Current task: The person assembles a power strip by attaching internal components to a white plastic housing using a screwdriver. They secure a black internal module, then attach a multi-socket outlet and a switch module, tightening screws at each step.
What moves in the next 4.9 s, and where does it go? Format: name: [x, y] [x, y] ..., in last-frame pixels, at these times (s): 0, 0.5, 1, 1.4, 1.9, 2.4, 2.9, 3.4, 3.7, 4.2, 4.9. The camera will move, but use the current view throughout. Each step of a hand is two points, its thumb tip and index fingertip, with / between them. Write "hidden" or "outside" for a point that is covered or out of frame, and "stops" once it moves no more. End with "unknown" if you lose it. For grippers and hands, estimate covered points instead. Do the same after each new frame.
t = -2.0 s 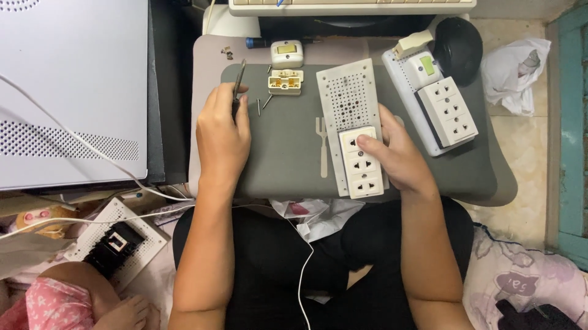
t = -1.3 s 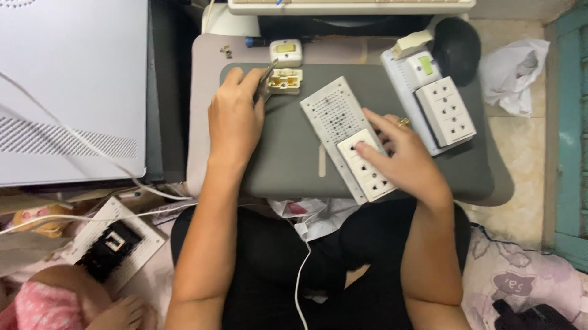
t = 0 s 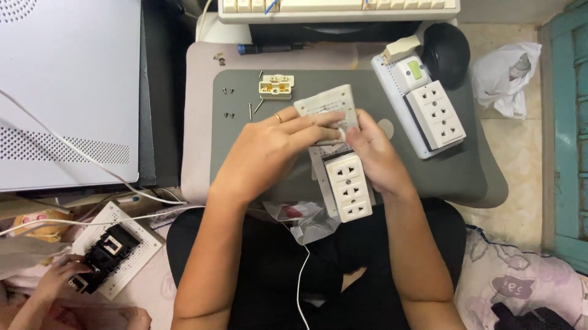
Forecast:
white perforated housing with socket outlet: [337, 152] [330, 153] [327, 154] [326, 154] [324, 151] [325, 155] [325, 155] [328, 154] [335, 147] [334, 151] [329, 158]
black-handled screwdriver: hidden hidden hidden [297, 146] [293, 144] [290, 147] [288, 149] [236, 126] [211, 114] [246, 107] [267, 164]
left hand: [291, 144]/[329, 136] [331, 157]/[327, 121] [323, 155]/[324, 127] [321, 156]/[322, 127] [319, 150]/[322, 123] [319, 153]/[321, 125] [321, 157]/[320, 128] [316, 154]/[314, 121] [220, 107]/[225, 97] [248, 119]/[243, 118] [312, 149]/[309, 149]
right hand: [349, 127]/[332, 115] [343, 137]/[337, 115] [327, 156]/[335, 115] [325, 153]/[337, 104] [325, 147]/[339, 98] [322, 155]/[340, 99] [322, 159]/[341, 100] [327, 155]/[342, 103] [338, 137]/[345, 100] [335, 140]/[342, 101] [327, 154]/[339, 106]

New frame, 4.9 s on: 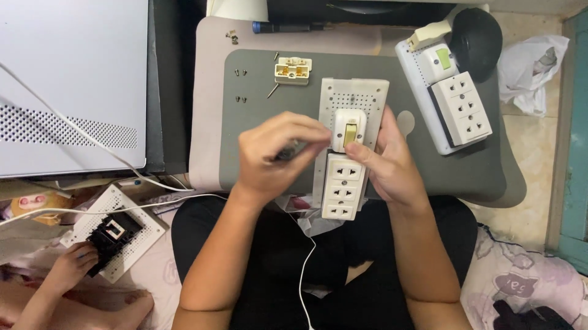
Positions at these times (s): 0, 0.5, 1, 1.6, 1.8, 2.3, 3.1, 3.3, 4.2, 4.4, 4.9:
white perforated housing with socket outlet: [348, 149] [347, 149] [383, 146] [404, 149] [403, 148] [396, 152] [392, 152] [392, 152] [391, 152] [391, 153] [386, 158]
black-handled screwdriver: [287, 153] [314, 165] [302, 137] [338, 147] [336, 148] [328, 158] [323, 162] [322, 158] [333, 154] [317, 159] [314, 163]
white switch with yellowish rocker: [349, 131] [349, 131] [379, 124] [397, 131] [395, 131] [387, 137] [381, 138] [381, 138] [382, 137] [381, 138] [376, 144]
long metal screw: hidden [339, 136] [367, 128] [380, 134] [378, 135] [370, 140] [365, 142] [366, 140] [366, 141] [366, 142] hidden
left hand: [335, 139]/[334, 139] [337, 135]/[335, 150] [303, 145]/[321, 100] [325, 159]/[342, 140] [322, 159]/[340, 139] [325, 174]/[321, 155] [310, 173]/[315, 146] [308, 173]/[306, 134] [309, 173]/[326, 155] [305, 176]/[301, 153] [304, 178]/[305, 164]
right hand: [347, 144]/[362, 94] [346, 145]/[361, 96] [372, 138]/[397, 99] [386, 146]/[421, 111] [383, 146]/[421, 109] [374, 154]/[417, 107] [370, 155]/[410, 103] [371, 154]/[411, 105] [371, 153]/[408, 102] [371, 154]/[409, 102] [364, 159]/[398, 127]

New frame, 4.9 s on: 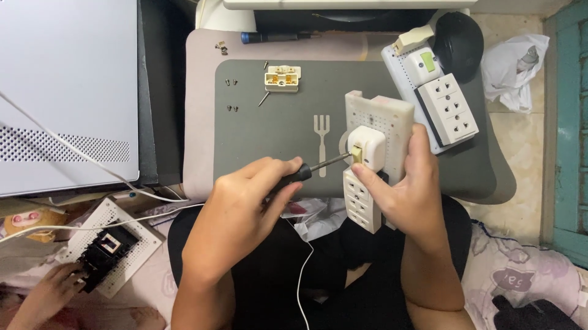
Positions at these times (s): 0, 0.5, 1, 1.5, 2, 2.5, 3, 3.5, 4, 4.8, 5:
white perforated housing with socket outlet: [377, 162] [378, 161] [376, 162] [381, 164] [372, 166] [361, 155] [359, 160] [340, 168] [339, 172] stops
black-handled screwdriver: [306, 171] [309, 172] [308, 173] [324, 167] [303, 165] [266, 97] [263, 113] [310, 150] [315, 151] [331, 176] [331, 171]
white switch with yellowish rocker: [366, 148] [367, 147] [364, 149] [370, 149] [361, 149] [361, 140] [361, 147] [341, 156] [342, 157] [332, 150] [333, 150]
long metal screw: hidden hidden hidden hidden hidden [349, 146] [349, 152] [330, 160] [330, 162] hidden hidden
long metal screw: [264, 98] [264, 98] [264, 98] [264, 98] [264, 98] [273, 107] [284, 116] hidden hidden hidden [341, 161]
left hand: [297, 185]/[297, 172] [302, 186]/[303, 170] [313, 189]/[307, 167] [314, 179]/[317, 169] [308, 175]/[303, 156] [268, 106]/[256, 112] [274, 121]/[276, 118] [323, 152]/[326, 148] [326, 155]/[325, 150] [334, 173]/[336, 165] [328, 157]/[334, 161]
right hand: [355, 164]/[386, 132] [359, 164]/[387, 118] [356, 164]/[384, 136] [359, 165]/[388, 128] [354, 164]/[375, 126] [355, 159]/[369, 109] [356, 166]/[368, 119] [336, 176]/[346, 117] [337, 176]/[343, 126] [326, 178]/[339, 128] [326, 173]/[343, 128]

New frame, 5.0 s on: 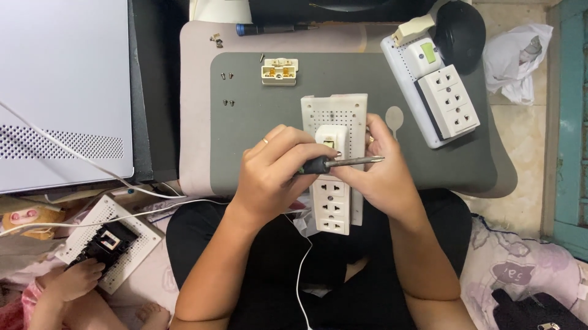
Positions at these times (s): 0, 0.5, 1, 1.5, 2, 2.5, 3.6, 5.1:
white perforated housing with socket outlet: [334, 164] [355, 165] [385, 162] [382, 161] [383, 160] [380, 161] [384, 159] [397, 153]
black-handled screwdriver: [328, 164] [322, 154] [317, 157] [314, 158] [320, 161] [318, 162] [318, 165] [326, 165]
white switch with yellowish rocker: [331, 142] [347, 143] [375, 138] [373, 140] [373, 140] [369, 141] [373, 142] [383, 143]
long metal screw: [338, 153] [347, 153] [373, 147] [368, 149] [367, 150] [365, 151] [365, 152] hidden
left hand: [325, 149]/[331, 153] [330, 161]/[327, 143] [316, 158]/[318, 149] [311, 160]/[314, 151] [320, 159]/[324, 151] [316, 158]/[319, 149] [315, 176]/[318, 160] [321, 177]/[322, 165]
right hand: [324, 166]/[341, 120] [337, 160]/[357, 123] [372, 158]/[403, 122] [367, 155]/[400, 114] [365, 155]/[398, 116] [360, 158]/[393, 119] [364, 159]/[400, 128] [377, 161]/[411, 123]

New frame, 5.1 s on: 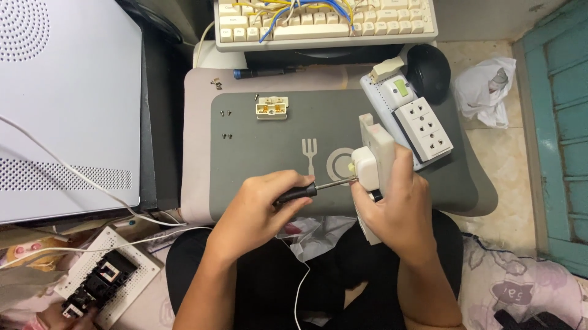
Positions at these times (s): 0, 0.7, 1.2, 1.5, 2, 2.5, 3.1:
white perforated housing with socket outlet: [377, 176] [368, 177] [370, 172] [372, 173] [369, 176] [344, 166] [334, 168]
black-handled screwdriver: [312, 189] [308, 193] [311, 192] [311, 190] [308, 189] [281, 158] [251, 124]
white switch with yellowish rocker: [364, 168] [356, 170] [359, 167] [362, 167] [360, 169] [347, 148] [335, 150]
long metal screw: hidden hidden hidden hidden hidden [339, 152] [327, 153]
left hand: [308, 199]/[309, 189] [310, 200]/[313, 194] [314, 196]/[326, 188] [318, 199]/[326, 182] [314, 195]/[317, 184] [253, 133]/[249, 118] [265, 126]/[256, 113]
right hand: [359, 184]/[386, 149] [351, 186]/[377, 147] [355, 184]/[382, 147] [358, 183]/[383, 147] [357, 185]/[378, 148] [344, 164]/[355, 113] [341, 144]/[339, 117]

